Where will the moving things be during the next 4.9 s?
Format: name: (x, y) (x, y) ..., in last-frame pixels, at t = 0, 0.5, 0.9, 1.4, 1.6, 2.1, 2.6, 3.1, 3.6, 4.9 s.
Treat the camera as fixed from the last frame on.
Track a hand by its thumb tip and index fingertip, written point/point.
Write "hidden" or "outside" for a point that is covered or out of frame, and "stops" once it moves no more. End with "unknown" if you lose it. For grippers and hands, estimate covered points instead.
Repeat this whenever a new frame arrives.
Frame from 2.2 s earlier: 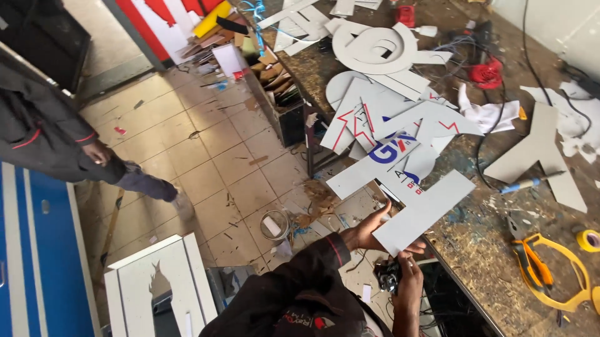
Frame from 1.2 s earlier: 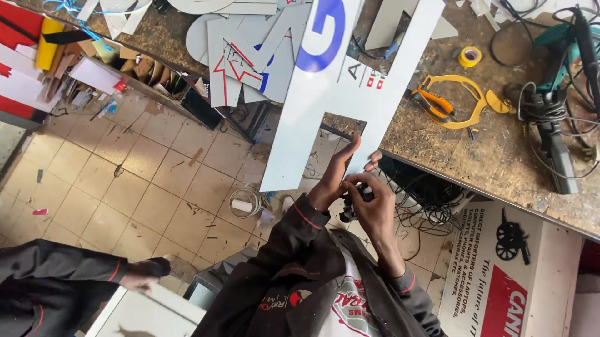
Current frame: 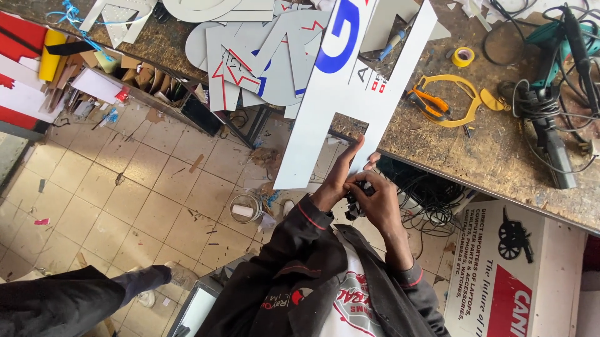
white letter H cutout: (356, 89) (353, 92) (341, 91) (351, 99) (352, 94) (345, 88) (354, 102) (359, 102) (354, 106) (295, 126)
crumpled wad of black and white protective film: (355, 201) (348, 205) (349, 206) (352, 200) (354, 200) (355, 206) (352, 209) (373, 197) (365, 203) (361, 236)
left hand: (364, 132)/(375, 151) (362, 139)/(376, 155) (353, 133)/(372, 157) (356, 141)/(364, 148) (358, 144)/(366, 146) (356, 140)/(369, 147) (367, 154)/(371, 146) (374, 155)/(375, 144) (371, 157)/(374, 156) (341, 171)/(346, 153)
right hand: (346, 186)/(348, 180) (345, 186)/(346, 183) (339, 190)/(341, 185) (340, 191)/(342, 187) (344, 191)/(345, 187) (346, 190)/(349, 184) (345, 192)/(346, 189) (384, 176)/(384, 176) (353, 187)/(360, 184) (353, 217)/(354, 214)

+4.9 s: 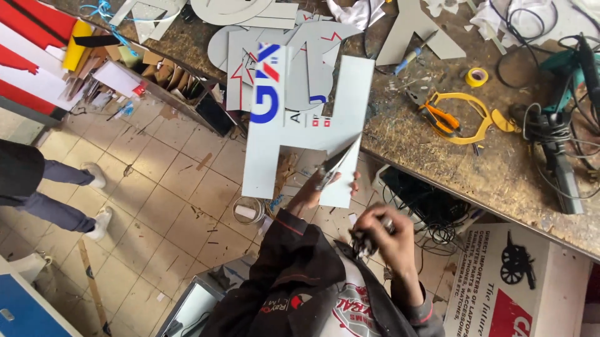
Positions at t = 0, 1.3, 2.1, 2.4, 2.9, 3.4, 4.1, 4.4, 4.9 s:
white letter H cutout: (307, 128) (350, 148) (331, 156) (331, 165) (317, 176) (335, 179) (266, 190) (200, 225) (192, 274)
crumpled wad of black and white protective film: (366, 240) (356, 223) (351, 202) (348, 200) (343, 207) (339, 216) (379, 228) (350, 204) (235, 308)
strip of protective film with blue and red print: hidden hidden hidden hidden hidden hidden (271, 135) (156, 184) (147, 223)
left hand: (350, 175)/(355, 159) (336, 172)/(361, 178) (331, 175)/(332, 177) (329, 164)/(331, 164) (335, 171)/(333, 159) (341, 179)/(338, 181) (249, 183)/(249, 176) (163, 240)/(181, 220) (181, 294)/(201, 277)
right hand: (359, 219)/(359, 217) (338, 211)/(337, 207) (363, 181)/(370, 184) (351, 171)/(350, 180) (340, 173)/(329, 188) (344, 190)/(356, 205) (378, 195)/(368, 197) (337, 169)/(314, 185) (245, 258)/(248, 263)

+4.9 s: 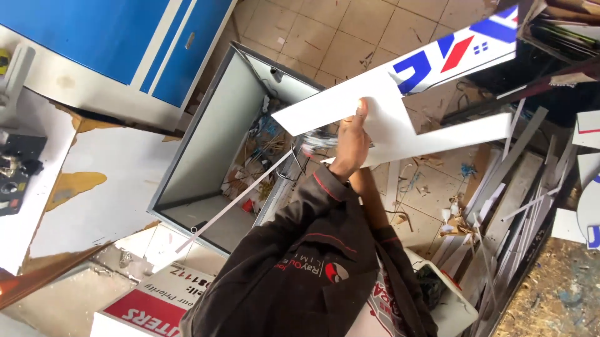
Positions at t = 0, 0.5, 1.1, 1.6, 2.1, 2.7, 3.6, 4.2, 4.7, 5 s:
white letter H cutout: (392, 120) (418, 147) (444, 191) (459, 203) (569, 126) outside outside stops
white letter M cutout with red and blue marks: (592, 192) (592, 192) (592, 192) (592, 192) (592, 192) (592, 192) (586, 227) (560, 300) (510, 323) (518, 331)
strip of protective film with blue and red print: (455, 54) (483, 137) (509, 215) (531, 265) outside hidden hidden hidden hidden hidden
left hand: (361, 105)/(374, 120) (419, 133)/(416, 131) (458, 171)/(445, 172) (487, 186)/(473, 176) (589, 79)/(555, 92) outside (564, 216)/(581, 221) (527, 322)/(515, 321) outside outside
right hand: (372, 151)/(361, 150) (426, 164)/(449, 157) (477, 220)/(494, 230) (493, 268)/(482, 267) outside (551, 273)/(526, 271) (535, 262)/(519, 262) (477, 321)/(466, 317) outside/(413, 330) outside

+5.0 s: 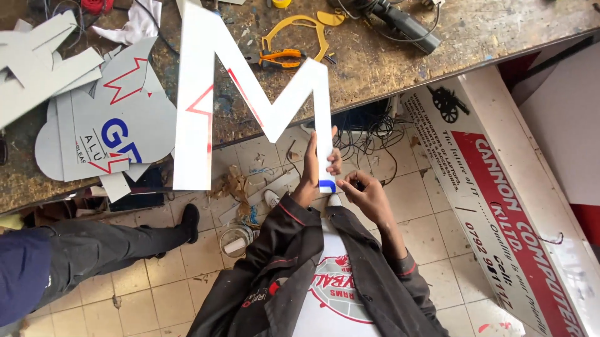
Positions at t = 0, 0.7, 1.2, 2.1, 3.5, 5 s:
white letter M cutout with red and blue marks: (272, 122) (259, 117) (301, 107) (312, 122) (258, 121) (273, 90)
left hand: (312, 130)/(339, 128) (296, 118)/(319, 111) (315, 123)/(335, 136) (326, 136)/(340, 132) (282, 114)/(301, 108) (307, 70)/(317, 61)
right hand: (339, 182)/(344, 190) (313, 184)/(314, 182) (317, 189)/(317, 188) (323, 195)/(321, 195) (330, 143)/(334, 142) outside/(500, 6)

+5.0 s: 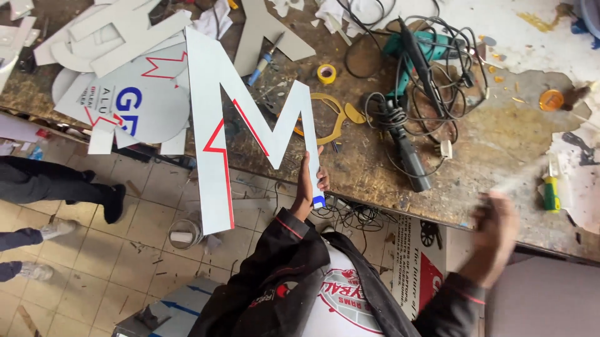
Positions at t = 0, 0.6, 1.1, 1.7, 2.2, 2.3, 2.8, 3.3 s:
white letter M cutout with red and blue marks: (272, 148) (214, 154) (215, 134) (263, 132) (292, 130) (288, 128) (279, 133) (282, 144)
left hand: (306, 151)/(323, 145) (252, 146)/(276, 140) (262, 133)/(290, 128) (290, 133)/(305, 130) (309, 137)/(323, 136) (308, 136)/(324, 135) (304, 138)/(323, 137) (311, 151)/(323, 152)
right hand: (495, 199)/(485, 199) (271, 159)/(271, 168) (279, 188)/(280, 182) (301, 192)/(301, 189) (316, 195)/(318, 193) (316, 193)/(319, 190) (307, 194)/(309, 191) (343, 168)/(344, 168)

